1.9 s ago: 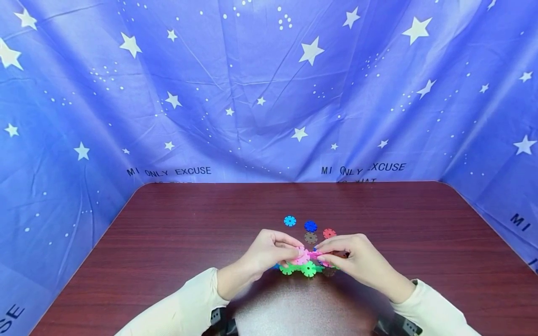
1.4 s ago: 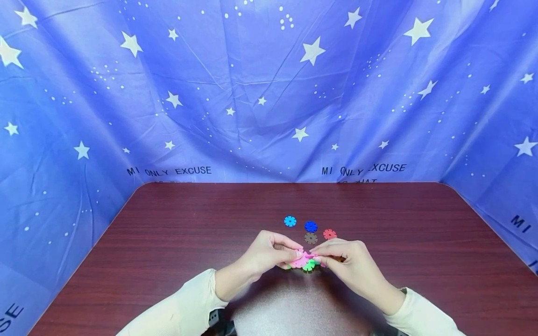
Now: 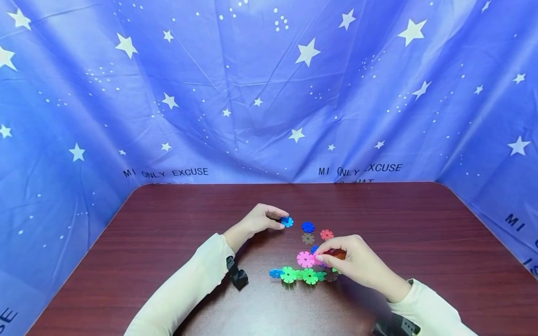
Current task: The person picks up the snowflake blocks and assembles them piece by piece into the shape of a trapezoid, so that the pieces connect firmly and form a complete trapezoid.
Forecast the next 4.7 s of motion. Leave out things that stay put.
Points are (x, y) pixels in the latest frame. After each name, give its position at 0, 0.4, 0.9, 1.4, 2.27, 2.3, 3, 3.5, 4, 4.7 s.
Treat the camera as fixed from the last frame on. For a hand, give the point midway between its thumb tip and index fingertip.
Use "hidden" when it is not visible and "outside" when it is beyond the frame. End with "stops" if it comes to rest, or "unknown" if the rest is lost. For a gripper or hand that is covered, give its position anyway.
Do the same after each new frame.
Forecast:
multicolored snowflake block chain: (310, 276) (310, 275) (309, 276) (309, 275) (310, 274) (310, 274) (310, 276) (311, 278) (312, 282) (331, 300)
pink snowflake block: (305, 259) (305, 258) (305, 259) (303, 257) (303, 249) (303, 249) (302, 250) (303, 249) (303, 247) (313, 263)
light blue snowflake block: (287, 222) (287, 222) (287, 224) (277, 234) (286, 247) (286, 247) (289, 245) (290, 246) (291, 244) (301, 261)
left hand: (290, 223) (293, 223) (292, 225) (285, 236) (294, 247) (294, 247) (298, 246) (297, 246) (298, 244) (300, 240)
right hand: (320, 262) (320, 261) (319, 261) (319, 259) (317, 252) (317, 252) (313, 255) (307, 255) (310, 254) (320, 269)

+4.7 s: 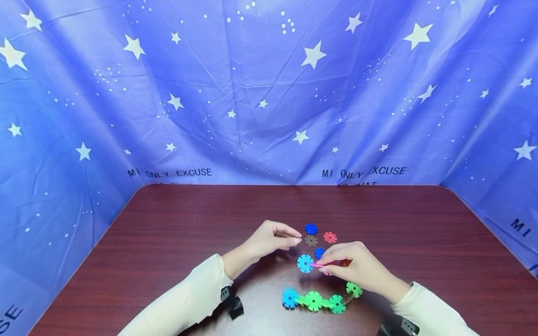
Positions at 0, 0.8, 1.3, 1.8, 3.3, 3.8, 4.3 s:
multicolored snowflake block chain: (335, 302) (353, 309) (350, 308) (346, 305) stops
pink snowflake block: (317, 265) (331, 266) (328, 265) (324, 265) stops
light blue snowflake block: (305, 263) (320, 265) (317, 264) (312, 263) stops
dark blue snowflake block: (311, 230) (312, 228) (304, 228) (293, 240) (300, 258) stops
left hand: (304, 241) (316, 228) (311, 230) (298, 240) (304, 262) stops
right hand: (324, 271) (335, 272) (332, 270) (327, 270) (323, 265) stops

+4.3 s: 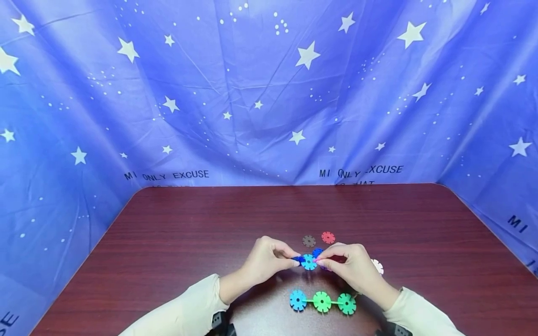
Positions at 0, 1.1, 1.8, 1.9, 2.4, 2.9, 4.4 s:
multicolored snowflake block chain: (346, 303) (356, 308) (357, 308) (357, 308) (358, 307) (358, 305) (353, 304)
pink snowflake block: (319, 262) (331, 266) (332, 266) (332, 266) (333, 264) (331, 262) hidden
light blue snowflake block: (309, 262) (320, 265) (321, 266) (322, 265) (323, 263) (320, 262) (313, 270)
dark blue snowflake block: (299, 259) (307, 263) (308, 263) (309, 263) (310, 260) (308, 259) (303, 265)
brown snowflake block: (308, 241) (308, 241) (310, 242) (310, 242) (299, 244) (282, 254) (289, 264)
left hand: (303, 263) (309, 238) (316, 242) (316, 243) (308, 248) (292, 250) (298, 261)
right hand: (321, 263) (322, 269) (323, 269) (323, 269) (325, 267) (323, 265) (309, 269)

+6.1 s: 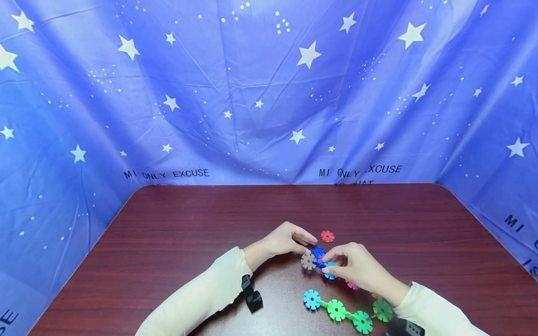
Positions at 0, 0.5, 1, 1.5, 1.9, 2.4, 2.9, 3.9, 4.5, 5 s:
multicolored snowflake block chain: (361, 315) (361, 313) (341, 310) (298, 303) (282, 297) (279, 298) (276, 303) (277, 313) (291, 326) (296, 328)
pink snowflake block: hidden hidden (333, 281) (304, 273) (290, 271) (289, 276) (288, 284) (290, 297) (302, 320) (309, 323)
light blue snowflake block: (330, 271) (337, 271) (325, 270) (301, 261) (291, 259) (291, 264) (292, 271) (295, 285) (307, 308) (313, 311)
dark blue snowflake block: (319, 265) (327, 263) (318, 261) (302, 250) (293, 249) (295, 253) (297, 261) (301, 273) (313, 294) (318, 298)
brown snowflake block: (308, 261) (317, 256) (311, 250) (300, 240) (293, 239) (296, 242) (300, 251) (306, 262) (317, 282) (322, 284)
blue snowflake block: (319, 253) (303, 249) (288, 245) (283, 243) (282, 244) (285, 245) (290, 253) (295, 265) (306, 286) (311, 289)
left hand: (317, 251) (321, 254) (294, 248) (288, 248) (286, 247) (289, 248) (294, 257) (296, 267) (309, 258) (325, 264)
right hand: (326, 269) (334, 268) (325, 267) (307, 259) (298, 256) (303, 244) (305, 250) (310, 264) (319, 281) (325, 283)

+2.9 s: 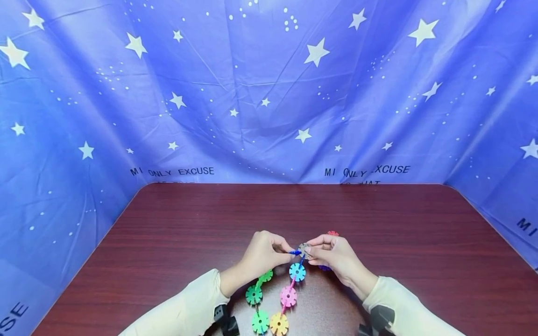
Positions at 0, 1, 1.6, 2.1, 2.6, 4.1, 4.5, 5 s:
multicolored snowflake block chain: (281, 303) (282, 313) (295, 327) (300, 328) (299, 325) (289, 309) stops
pink snowflake block: (293, 284) (295, 297) (307, 321) (314, 324) (311, 318) (302, 292) stops
light blue snowflake block: (297, 272) (300, 285) (312, 309) (318, 312) (315, 306) (308, 280) stops
dark blue snowflake block: (302, 261) (307, 274) (319, 295) (323, 299) (321, 293) (316, 269) stops
brown snowflake block: (305, 251) (311, 263) (323, 283) (328, 285) (325, 279) (321, 258) stops
blue snowflake block: (296, 253) (301, 265) (311, 286) (317, 289) (314, 284) (309, 260) stops
purple snowflake block: hidden hidden (324, 263) (324, 263) (315, 260) (293, 262) stops
left hand: (299, 257) (301, 267) (315, 258) (330, 265) (322, 262) (298, 260) (299, 261) (303, 261)
right hand: (310, 250) (315, 264) (325, 282) (330, 284) (328, 279) (323, 259) stops

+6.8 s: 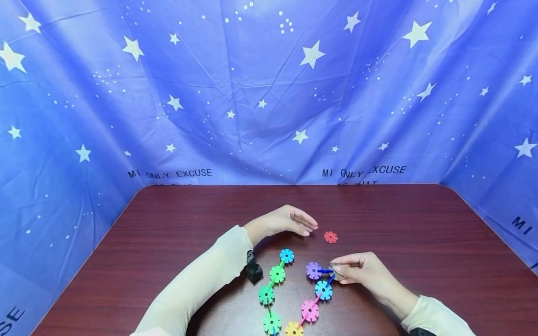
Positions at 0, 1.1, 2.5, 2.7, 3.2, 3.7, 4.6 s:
multicolored snowflake block chain: (303, 315) (310, 315) (295, 310) (295, 310) (295, 310) (289, 311) (293, 313)
pink snowflake block: (317, 301) (324, 300) (309, 293) (309, 294) (310, 295) (306, 299) (310, 300)
light blue snowflake block: (324, 290) (329, 289) (315, 282) (316, 282) (315, 284) (314, 290) (318, 291)
dark blue snowflake block: (331, 280) (336, 279) (322, 272) (323, 272) (324, 274) (325, 282) (328, 282)
brown snowflake block: (336, 272) (340, 270) (327, 263) (328, 264) (330, 266) (335, 279) hidden
blue snowflake block: (326, 272) (330, 270) (317, 263) (317, 264) (319, 265) (320, 271) (323, 273)
purple snowflake block: (314, 271) (318, 269) (306, 262) (306, 263) (307, 264) (310, 268) (312, 269)
red snowflake block: (330, 237) (324, 237) (291, 260) (292, 260) (295, 262) (298, 263) (303, 267)
left hand: (317, 231) (330, 241) (294, 265) (295, 266) (298, 266) (303, 267) (308, 269)
right hand: (337, 269) (344, 266) (329, 260) (330, 260) (329, 262) (317, 267) (314, 266)

